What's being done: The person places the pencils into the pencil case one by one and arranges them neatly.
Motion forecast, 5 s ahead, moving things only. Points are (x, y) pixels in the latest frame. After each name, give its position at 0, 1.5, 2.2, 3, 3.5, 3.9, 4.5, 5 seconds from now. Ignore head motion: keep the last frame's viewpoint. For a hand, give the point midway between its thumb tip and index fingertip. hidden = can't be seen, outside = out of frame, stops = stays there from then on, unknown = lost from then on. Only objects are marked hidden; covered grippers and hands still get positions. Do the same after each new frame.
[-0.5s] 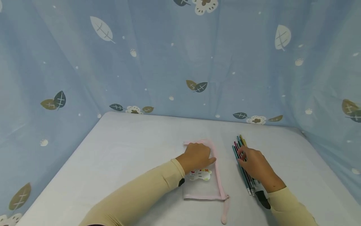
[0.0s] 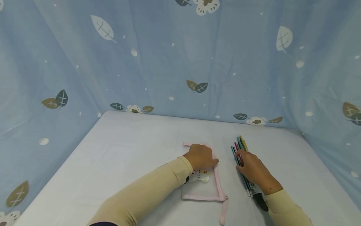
teal pencil with eraser: (240, 171) (239, 172) (229, 156) (219, 158) (215, 164) (213, 169) (210, 175) (210, 176)
left hand: (211, 164) (206, 165) (203, 165) (206, 167) (207, 167) (207, 168) (200, 164) (198, 165)
right hand: (236, 164) (237, 155) (233, 139) (222, 142) (217, 147) (213, 152) (208, 157) (208, 158)

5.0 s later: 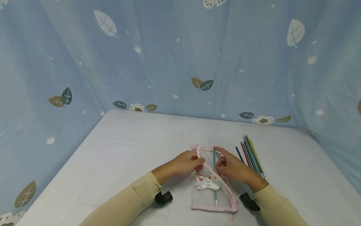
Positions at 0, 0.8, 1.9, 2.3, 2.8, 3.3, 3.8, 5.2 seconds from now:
dark blue striped pencil: (245, 168) (245, 168) (246, 170) (247, 171) (247, 170) (247, 171) (247, 173) (242, 158)
right hand: (214, 158) (209, 160) (231, 155) (236, 155) (241, 157) (240, 159) (241, 160) (240, 142)

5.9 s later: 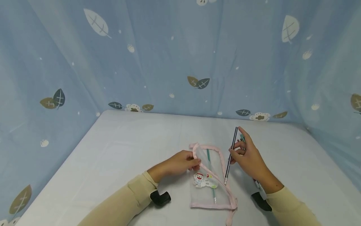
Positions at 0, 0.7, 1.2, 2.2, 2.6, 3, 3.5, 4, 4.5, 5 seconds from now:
dark blue striped pencil: (231, 156) (224, 164) (223, 172) (222, 177) (222, 177) (220, 177) (219, 178) stops
right hand: (234, 139) (225, 147) (221, 155) (216, 165) (216, 168) (215, 170) (215, 170) (216, 166) (225, 155) (233, 149)

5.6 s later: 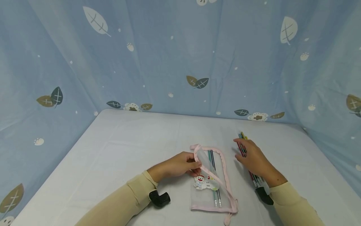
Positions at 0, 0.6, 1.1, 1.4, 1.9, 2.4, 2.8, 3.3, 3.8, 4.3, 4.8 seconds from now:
red striped pencil: (247, 163) (242, 163) (240, 163) (242, 163) (240, 157) (238, 155) (237, 155) (233, 157) (233, 158) (231, 160) (228, 162)
right hand: (235, 149) (236, 151) (235, 153) (237, 151) (238, 144) (238, 140) (236, 140) (234, 141) (233, 141) (231, 144) (227, 146)

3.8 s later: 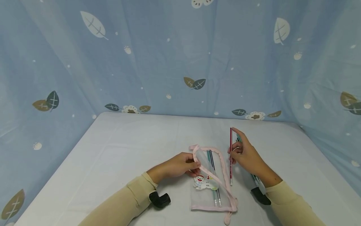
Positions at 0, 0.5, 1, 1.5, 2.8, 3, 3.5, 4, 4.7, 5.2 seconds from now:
red striped pencil: (231, 156) (229, 158) (227, 161) (226, 162) (221, 169) (221, 171) (220, 175) (219, 176) (219, 177) (217, 178)
right hand: (231, 140) (228, 143) (226, 145) (224, 147) (219, 152) (218, 154) (217, 158) (216, 159) (212, 169) (213, 169)

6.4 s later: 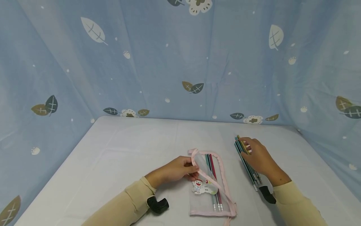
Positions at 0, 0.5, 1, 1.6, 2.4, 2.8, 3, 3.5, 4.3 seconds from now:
teal striped pencil: (245, 166) (245, 166) (243, 167) (241, 167) (236, 159) (232, 157) (231, 159) (232, 153) (224, 160)
right hand: (240, 148) (239, 150) (235, 155) (236, 154) (234, 145) (233, 141) (234, 141) (236, 137) (225, 146)

